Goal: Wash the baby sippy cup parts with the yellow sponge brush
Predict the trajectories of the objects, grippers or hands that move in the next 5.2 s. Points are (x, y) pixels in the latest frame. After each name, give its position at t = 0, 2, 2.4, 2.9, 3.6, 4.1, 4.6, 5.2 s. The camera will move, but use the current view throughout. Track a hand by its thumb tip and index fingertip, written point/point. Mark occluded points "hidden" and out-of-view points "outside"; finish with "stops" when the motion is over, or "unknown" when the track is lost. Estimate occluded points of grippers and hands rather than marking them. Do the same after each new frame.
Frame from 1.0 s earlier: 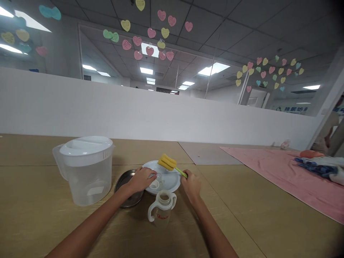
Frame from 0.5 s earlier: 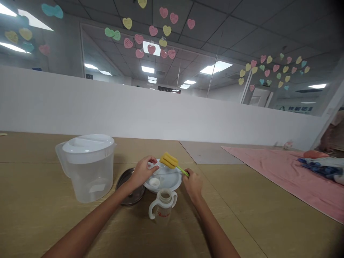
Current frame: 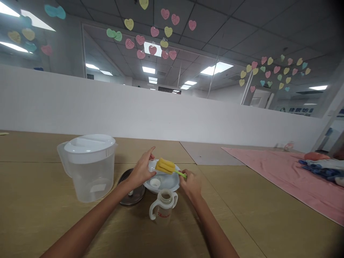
yellow sponge brush with green handle: (169, 168) (171, 160) (169, 162) (169, 162) (168, 162) (169, 161) (160, 169) (168, 162)
clear dome cap: (153, 166) hidden (128, 175) stops
clear silicone nipple: (163, 180) (163, 180) hidden hidden (154, 161) (151, 158) (152, 157) (133, 175)
right hand: (181, 173)/(181, 175) (182, 169)/(184, 177) (180, 170)/(182, 178) (180, 170)/(183, 178) (180, 170)/(182, 174) (181, 170)/(183, 174) (173, 174)/(176, 180) (179, 169)/(182, 177)

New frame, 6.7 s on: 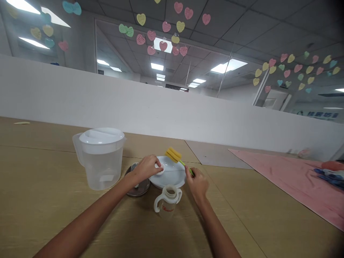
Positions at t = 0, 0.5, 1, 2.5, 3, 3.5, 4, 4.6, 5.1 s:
yellow sponge brush with green handle: (176, 157) (177, 156) (175, 158) (173, 159) (172, 160) (171, 160) (174, 158) (188, 156) (169, 161)
clear sippy cup with white handles: (169, 200) (169, 200) (169, 200) (169, 200) (169, 200) (169, 200) (168, 203) (164, 158) (151, 156)
white screw collar ring: (160, 169) (165, 155) (160, 152) (130, 178) stops
left hand: (162, 167)/(160, 168) (167, 155)/(166, 154) (158, 148)/(163, 150) (135, 181)/(135, 172) (138, 177)/(135, 173) (139, 179)/(138, 175) (177, 199)/(177, 184) (169, 172)/(168, 153) (155, 162)/(160, 150)
right hand: (187, 166)/(190, 175) (185, 169)/(183, 173) (184, 170)/(183, 175) (184, 168)/(186, 175) (183, 169)/(185, 175) (182, 169)/(184, 175) (184, 168)/(186, 174) (195, 170)/(193, 168) (185, 169)/(185, 167)

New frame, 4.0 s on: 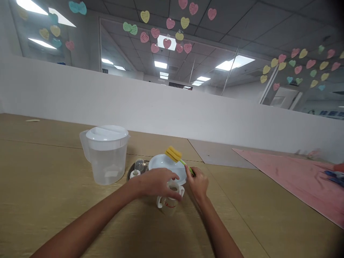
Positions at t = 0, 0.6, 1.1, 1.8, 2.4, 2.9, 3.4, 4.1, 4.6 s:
yellow sponge brush with green handle: (177, 156) (191, 154) (172, 159) (171, 163) (175, 167) (177, 162) (186, 162) hidden hidden
clear sippy cup with white handles: (170, 200) (167, 156) (154, 154) (159, 156) (161, 158) (154, 147) (155, 146) (173, 200) (170, 201)
left hand: (179, 195)/(180, 181) (172, 169)/(171, 151) (159, 159)/(163, 148) (162, 164)/(173, 156) (164, 166)/(175, 161) (161, 156)/(166, 154) (160, 157)/(167, 155) (178, 207)/(187, 180) (169, 174)/(170, 170)
right hand: (187, 166)/(189, 172) (198, 169)/(196, 166) (188, 167)/(188, 165) (180, 170)/(181, 167) (181, 172)/(182, 169) (192, 170)/(194, 170) (196, 171)/(195, 174) (194, 167)/(189, 171) (189, 167)/(189, 171)

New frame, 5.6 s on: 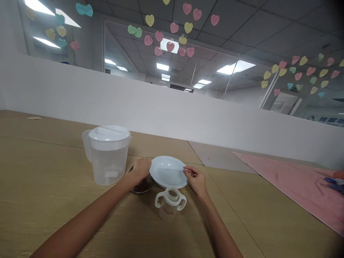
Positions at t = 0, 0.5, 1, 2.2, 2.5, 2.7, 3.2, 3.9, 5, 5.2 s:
clear straw with white weight: hidden (153, 154) (164, 161) (175, 170) (177, 171) (177, 171) (174, 172) (172, 169) (169, 160) (173, 157)
thin wire straw brush: (173, 169) (177, 168) (183, 170) (184, 172) (182, 171) (182, 171) (182, 176) (189, 178) (179, 171) (179, 171)
left hand: (147, 167)/(148, 168) (150, 156)/(149, 157) (164, 163)/(168, 164) (176, 169)/(178, 174) (179, 170)/(180, 175) (178, 171)/(180, 174) (176, 172)/(177, 175) (173, 170)/(174, 172) (174, 156)/(173, 158) (177, 153)/(176, 154)
right hand: (184, 170)/(183, 169) (202, 162)/(194, 167) (210, 188)/(199, 184) (191, 177)/(184, 176) (182, 174)/(177, 173) (181, 175)/(177, 172) (183, 184)/(178, 181) (204, 193)/(194, 188) (191, 167)/(186, 173) (191, 168)/(186, 173)

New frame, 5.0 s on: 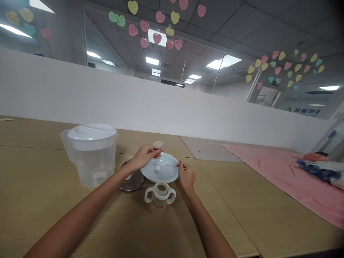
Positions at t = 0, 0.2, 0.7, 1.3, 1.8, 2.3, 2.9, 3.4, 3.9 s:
white screw collar ring: (125, 173) (125, 173) (125, 173) hidden hidden (125, 175) (173, 163) (179, 165) (180, 162)
clear silicone nipple: hidden hidden hidden hidden hidden hidden (169, 164) (176, 165) (174, 160)
clear straw with white weight: (158, 156) (161, 152) (168, 165) (160, 175) (162, 190) stops
thin wire straw brush: (168, 165) (168, 165) (176, 166) (172, 166) (167, 166) (165, 168) hidden hidden hidden
left hand: (163, 151)/(163, 153) (165, 148)/(165, 149) (174, 167)/(175, 169) (169, 173)/(168, 176) (152, 174)/(157, 173) (125, 171)/(131, 168) (169, 163)/(173, 163) (171, 162)/(172, 165) (170, 161)/(173, 157)
right hand: (181, 161)/(177, 167) (182, 161)/(177, 167) (182, 161)/(178, 167) (181, 161)/(177, 167) (181, 162)/(177, 167) (181, 162)/(179, 166) (172, 164)/(170, 155) (181, 166)/(174, 159) (176, 165)/(179, 157)

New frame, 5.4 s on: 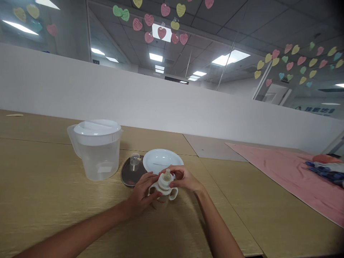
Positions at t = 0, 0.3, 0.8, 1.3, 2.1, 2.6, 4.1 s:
clear dome cap: (135, 161) (135, 161) (135, 161) (135, 161) (135, 161) (135, 161) (171, 174)
left hand: (160, 193)/(163, 178) (163, 196)/(163, 178) (163, 194)/(162, 175) (163, 193)/(160, 178) (163, 193)/(159, 172) (150, 181)/(151, 162) (160, 192)/(160, 169)
right hand: (168, 187)/(163, 174) (166, 190)/(162, 176) (174, 170)/(172, 177) (170, 177)/(167, 169) (162, 188)/(161, 175) (162, 189)/(163, 175) (166, 182)/(173, 166)

